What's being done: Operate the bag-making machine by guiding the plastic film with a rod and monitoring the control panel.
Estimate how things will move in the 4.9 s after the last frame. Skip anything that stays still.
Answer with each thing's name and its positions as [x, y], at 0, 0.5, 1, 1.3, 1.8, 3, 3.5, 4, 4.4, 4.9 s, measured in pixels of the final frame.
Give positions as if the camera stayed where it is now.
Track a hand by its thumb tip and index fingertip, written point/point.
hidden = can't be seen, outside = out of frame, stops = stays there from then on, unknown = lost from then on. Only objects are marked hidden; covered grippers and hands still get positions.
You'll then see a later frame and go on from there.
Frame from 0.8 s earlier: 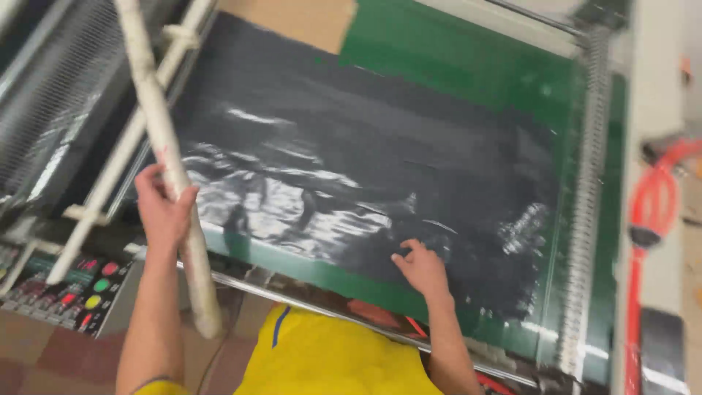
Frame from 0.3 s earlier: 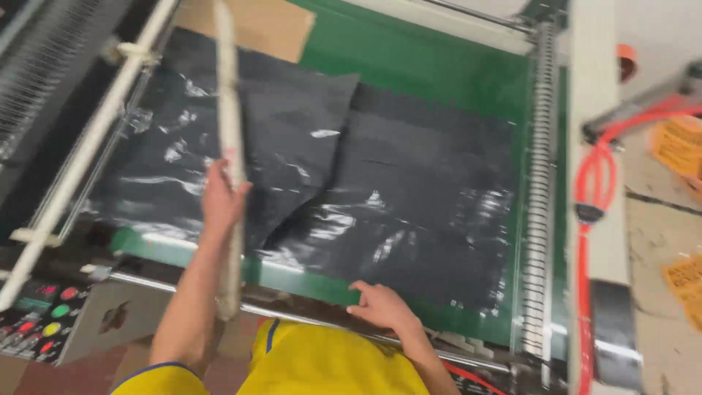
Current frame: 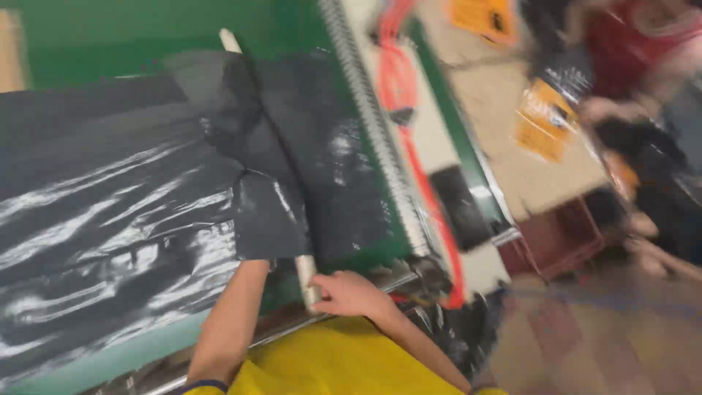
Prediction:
long white rod: [274, 165] [190, 177] outside outside [321, 156] outside [349, 153] [76, 246] outside [230, 196]
black plastic sheet: [99, 208] [152, 199] [152, 199] [152, 199] hidden hidden hidden hidden hidden hidden
black plastic sheet: hidden hidden hidden outside [118, 216] [209, 202] hidden hidden hidden hidden
black plastic sheet: hidden hidden hidden hidden hidden outside [121, 210] [139, 244] [139, 244] hidden
left hand: [271, 171]/[266, 192] [200, 217]/[176, 206] outside outside [336, 182]/[319, 166] outside [356, 159]/[343, 142] [94, 253]/[64, 242] outside [243, 200]/[226, 189]
right hand: [312, 308]/[308, 289] [279, 281]/[280, 262] [236, 294]/[235, 273] [242, 330]/[232, 308] [328, 298]/[323, 281] [269, 319]/[266, 301] [347, 282]/[345, 274] [320, 242]/[333, 234] [214, 318]/[212, 297] [306, 321]/[302, 306]

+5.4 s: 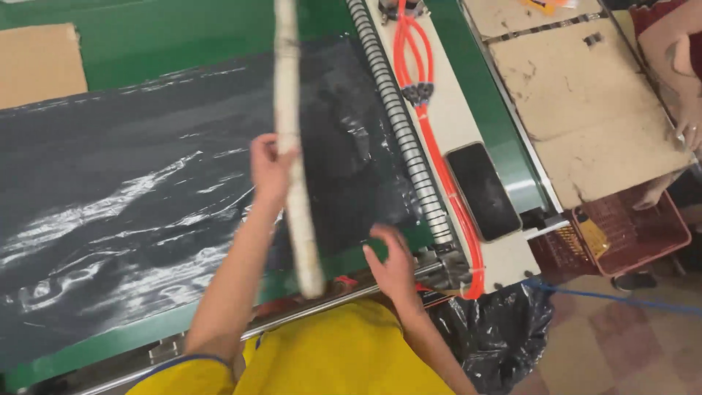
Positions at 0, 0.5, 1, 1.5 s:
long white rod: [288, 137] outside outside [149, 163]
left hand: [295, 151]/[276, 138] outside [6, 274]/outside [170, 222]/[138, 214]
right hand: [367, 247]/[371, 233] [330, 248]/[321, 232] [287, 264]/[275, 258] [429, 208]/[471, 190]

